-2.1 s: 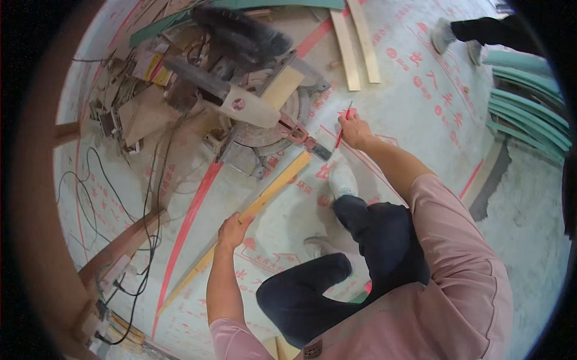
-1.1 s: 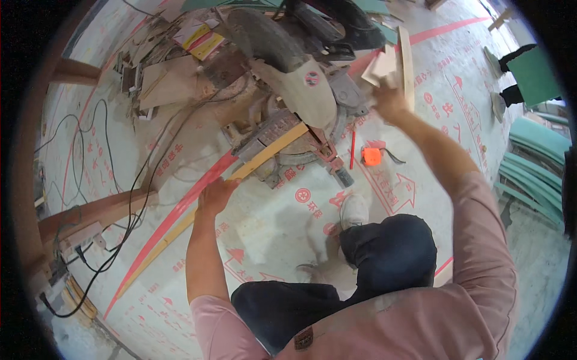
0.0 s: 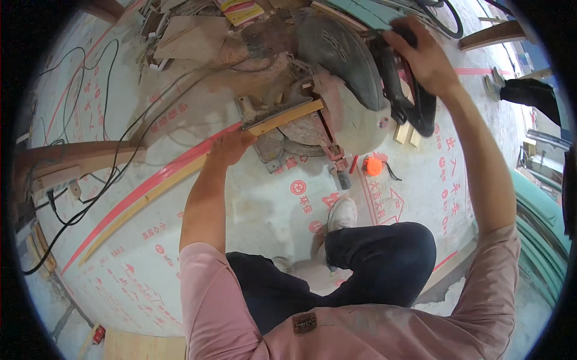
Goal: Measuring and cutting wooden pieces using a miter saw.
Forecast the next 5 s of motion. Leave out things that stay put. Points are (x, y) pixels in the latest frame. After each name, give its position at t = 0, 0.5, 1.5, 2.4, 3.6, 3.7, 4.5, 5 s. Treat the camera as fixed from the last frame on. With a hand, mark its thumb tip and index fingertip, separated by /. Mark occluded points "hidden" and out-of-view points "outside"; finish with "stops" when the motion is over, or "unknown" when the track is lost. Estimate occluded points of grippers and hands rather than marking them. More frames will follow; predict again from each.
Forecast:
long wooden strip: (204, 160) (203, 163) (201, 162) (194, 187) (217, 212) (220, 209) (139, 254) (186, 277)
red pencil: (353, 164) (353, 164) (353, 164) (353, 164) (353, 164) (353, 164) (353, 154) (386, 176)
miter saw: (347, 99) (346, 121) (343, 120) (338, 82) (346, 81) stops
left hand: (255, 140)/(244, 136) (255, 139)/(248, 135) (253, 139)/(245, 133) (248, 169)/(241, 154) (161, 215)/(171, 210) (154, 215)/(164, 211) (73, 287)/(83, 292) (165, 263)/(154, 274)
right hand: (390, 34)/(392, 24) (427, 80)/(404, 77) (421, 104)/(403, 94) (387, 8)/(389, 9) (311, 105)/(324, 97) (317, 105)/(328, 99) (356, 149)/(354, 144) (364, 164)/(369, 158)

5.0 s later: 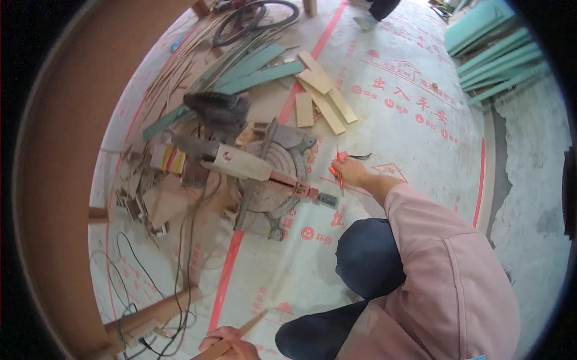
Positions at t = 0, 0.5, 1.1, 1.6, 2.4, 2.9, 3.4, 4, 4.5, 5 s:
long wooden strip: (236, 335) (187, 156) (315, 151) (310, 162) (293, 145) (285, 176) (285, 183) (297, 144) (291, 161) (291, 161)
red pencil: (340, 171) (338, 172) (355, 187) (355, 181) (358, 178) hidden hidden (361, 190) hidden hidden
orange tape measure: (334, 169) (337, 177) (352, 196) (353, 199) (354, 196) (354, 189) (360, 188) (353, 195) (320, 248) (276, 283)
left hand: (216, 330)/(216, 341) (246, 310)/(243, 313) (275, 327)/(267, 326) (281, 329)/(274, 328) (274, 243)/(263, 239) (261, 263)/(242, 258) (262, 283)/(256, 286) (275, 227)/(268, 227) (313, 231)/(329, 230) (285, 259)/(284, 271)
right hand: (336, 174)/(335, 166) (341, 182)/(338, 172) (354, 199)/(354, 189) (356, 197)/(356, 191) (356, 202)/(358, 191) (356, 191)/(357, 178) (359, 188)/(361, 179) (354, 200)/(355, 188) (329, 241)/(326, 236) (294, 244)/(297, 237)

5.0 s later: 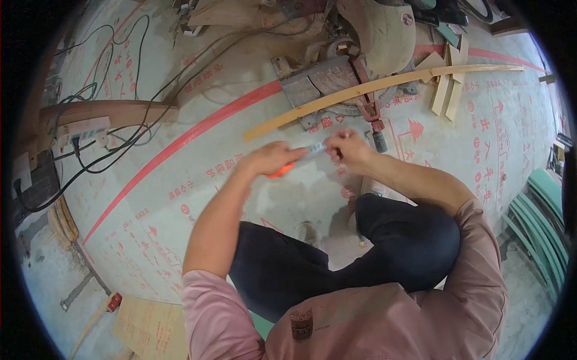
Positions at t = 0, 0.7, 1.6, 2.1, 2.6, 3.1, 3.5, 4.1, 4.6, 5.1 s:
red pencil: hidden (376, 96) (370, 100) (372, 99) (374, 99) (376, 101) (397, 111) (394, 110) stops
orange tape measure: (280, 169) (265, 145) (257, 145) (257, 145) (258, 144) (261, 143) (260, 144) (260, 146) (264, 146) (266, 146)
left hand: (304, 153)/(286, 161) (272, 137)/(270, 139) (269, 134)/(269, 135) (270, 133)/(269, 133) (268, 133)/(267, 134) (269, 134)/(268, 133) (265, 135)/(264, 134) (270, 134)/(269, 135) stops
right hand: (323, 147)/(332, 145) (365, 96)/(369, 93) (357, 98)/(362, 100) (359, 97)/(364, 100) (359, 97)/(364, 100) (363, 95)/(363, 98) (390, 100)/(383, 99) (378, 103)/(375, 99) (373, 104)/(370, 103) (373, 105)/(370, 102)

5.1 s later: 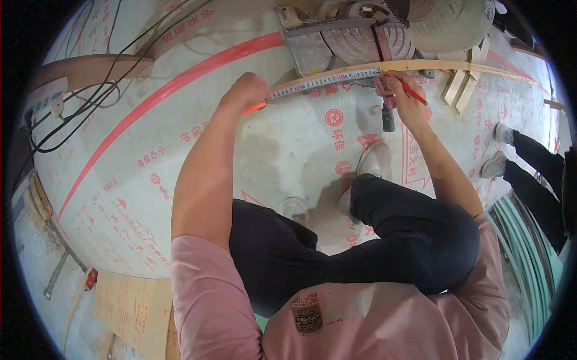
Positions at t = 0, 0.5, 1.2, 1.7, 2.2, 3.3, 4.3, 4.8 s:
red pencil: (409, 90) (410, 90) (412, 90) (413, 91) (408, 86) (406, 89) (405, 128) (402, 130)
orange tape measure: (255, 107) (255, 107) (255, 108) (254, 108) (250, 110) (249, 110) (277, 139) (290, 153)
right hand: (393, 79)/(388, 75) (394, 79)/(390, 73) (395, 78)/(391, 73) (392, 79)/(387, 77) (387, 80)/(383, 77) (386, 79)/(385, 73) (410, 118)/(416, 107) (421, 59)/(416, 61)

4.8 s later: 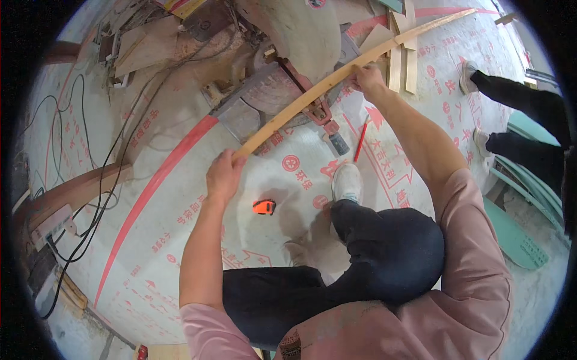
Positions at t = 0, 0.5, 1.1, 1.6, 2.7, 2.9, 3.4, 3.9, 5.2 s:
long wooden strip: (341, 75) (358, 38) (293, 65) (283, 71) (284, 70) (284, 71) (285, 70) (286, 70) (367, 30)
miter saw: (298, 34) (298, 34) (304, 27) (322, 74) (316, 75) (318, 75) (316, 78) (319, 84) (297, 32)
left hand: (242, 157)/(231, 149) (230, 125)/(213, 122) (238, 117)/(220, 112) (236, 119)/(221, 118) (236, 118)/(225, 115) (236, 117)/(224, 116) (239, 118)/(222, 117) (237, 116)/(220, 115) (230, 180)/(222, 181)
right hand: (350, 63)/(347, 68) (371, 28)/(365, 27) outside (375, 13)/(373, 10) (403, 0)/(375, 6) (404, 6)/(376, 10) (408, 15)/(379, 15) (408, 45)/(383, 39) (308, 61)/(309, 66)

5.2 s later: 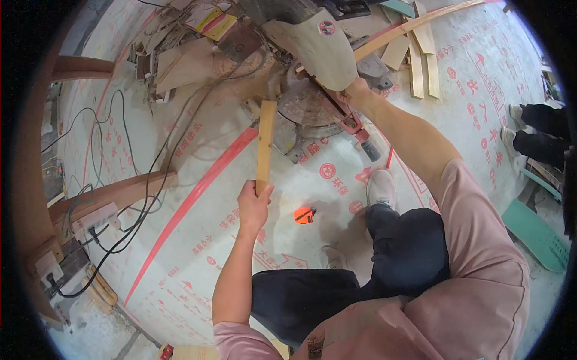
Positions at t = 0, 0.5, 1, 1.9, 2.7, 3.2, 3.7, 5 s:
long wooden strip: (383, 40) (368, 70) (371, 66) (369, 62) (358, 67) stops
orange tape measure: (304, 215) (304, 215) (304, 215) (304, 215) (300, 208) (298, 203) (230, 258) (262, 238)
short narrow wooden strip: (265, 147) (294, 130) (299, 123) (284, 122) (267, 133) (267, 133) (266, 134) (239, 153)
left hand: (270, 186)/(262, 188) (275, 158)/(268, 147) (275, 153)/(268, 143) (260, 152)/(248, 136) (299, 193)/(298, 185) (300, 181)/(302, 179) (232, 246)/(237, 249) (248, 222)/(258, 218)
right hand: (334, 75)/(336, 80) (289, 157)/(286, 154) (334, 106)/(331, 109) (307, 102)/(312, 107) (306, 187)/(305, 185) (304, 190)/(307, 192) (272, 133)/(272, 127) (269, 162)/(265, 144)

